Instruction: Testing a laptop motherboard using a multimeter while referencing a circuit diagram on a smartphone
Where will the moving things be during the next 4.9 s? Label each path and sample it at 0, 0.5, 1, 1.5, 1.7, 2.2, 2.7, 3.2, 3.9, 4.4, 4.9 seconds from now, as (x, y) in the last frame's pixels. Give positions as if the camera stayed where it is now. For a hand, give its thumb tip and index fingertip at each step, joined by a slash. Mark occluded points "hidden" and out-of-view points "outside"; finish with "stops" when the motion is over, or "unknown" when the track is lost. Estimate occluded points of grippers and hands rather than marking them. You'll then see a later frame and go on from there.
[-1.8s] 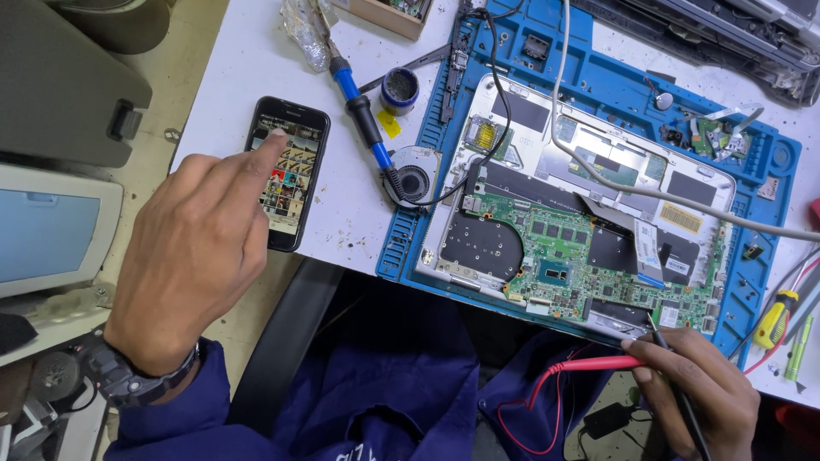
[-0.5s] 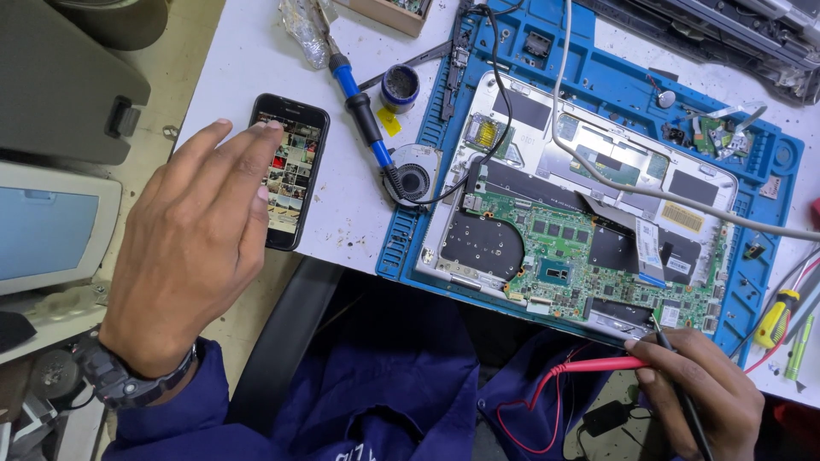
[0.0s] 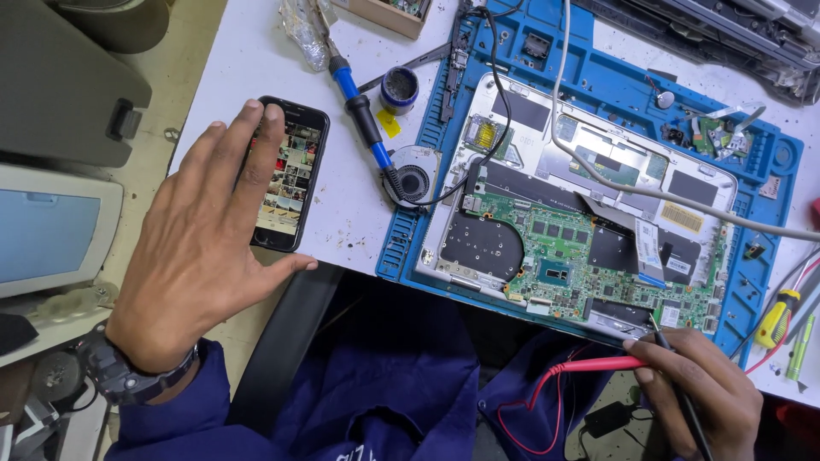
red multimeter probe: (607, 364) (606, 363) (605, 363) (606, 364) (606, 365) (606, 365) (602, 436) (610, 413) (496, 296) stops
black multimeter probe: (679, 388) (677, 388) (676, 389) (679, 389) (679, 390) (679, 390) (691, 432) (686, 425) (669, 387) stops
left hand: (316, 274)/(272, 117) (314, 270)/(265, 103) (316, 267)/(266, 103) (315, 268)/(267, 106) (314, 271)/(267, 103) (318, 281)/(268, 109) (513, 371)/(543, 339) outside/(615, 435) (521, 293)/(524, 289) (519, 297)/(525, 292) (520, 293)/(524, 297)
right hand: (640, 366)/(630, 345) (641, 365)/(630, 346) (640, 366)/(629, 345) (644, 368)/(632, 347) (640, 368)/(631, 345) (642, 369)/(631, 348) (641, 412)/(616, 393) (634, 408)/(617, 363) (623, 372)/(615, 332) stops

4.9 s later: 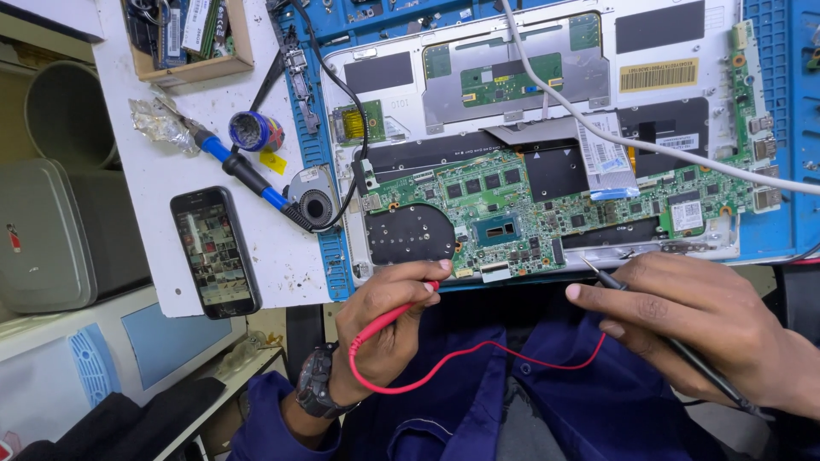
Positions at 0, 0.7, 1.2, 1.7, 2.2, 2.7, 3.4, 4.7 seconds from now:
black multimeter probe: (670, 337) (645, 310) (632, 268) (624, 276) (621, 277) (622, 278) (624, 278) (596, 282)
right hand: (607, 324)/(574, 289) (599, 287)/(592, 273) (565, 270)/(562, 259) (554, 276)/(552, 271) (552, 277)/(548, 274) (553, 277)/(551, 274) (554, 276)/(553, 273) (532, 282)/(525, 270)

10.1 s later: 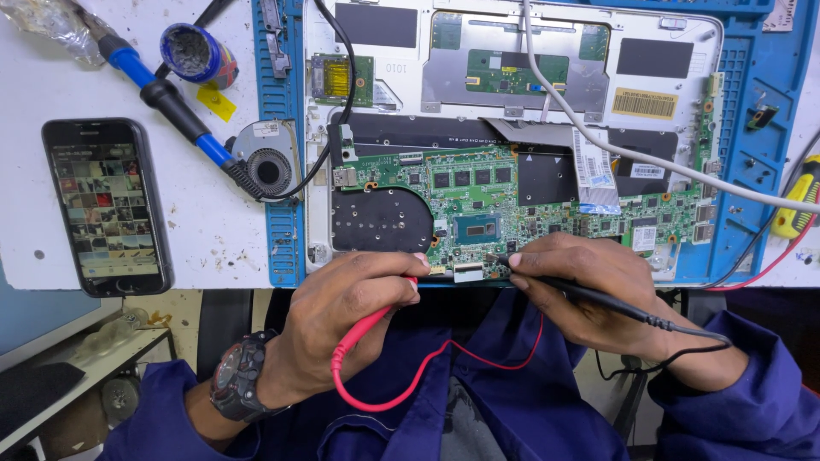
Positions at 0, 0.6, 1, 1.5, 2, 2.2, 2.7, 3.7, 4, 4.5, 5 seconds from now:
black multimeter probe: (580, 292) (584, 293) (583, 293) (591, 307) (562, 283) stops
right hand: (515, 283)/(514, 268) (516, 282)/(516, 270) (516, 281)/(516, 269) (521, 289)/(521, 280) (497, 276)/(495, 265) (491, 277)/(493, 267) (491, 278)/(489, 266) (494, 276)/(490, 268) (493, 277)/(489, 268) (492, 277)/(488, 268) (496, 276)/(494, 266)

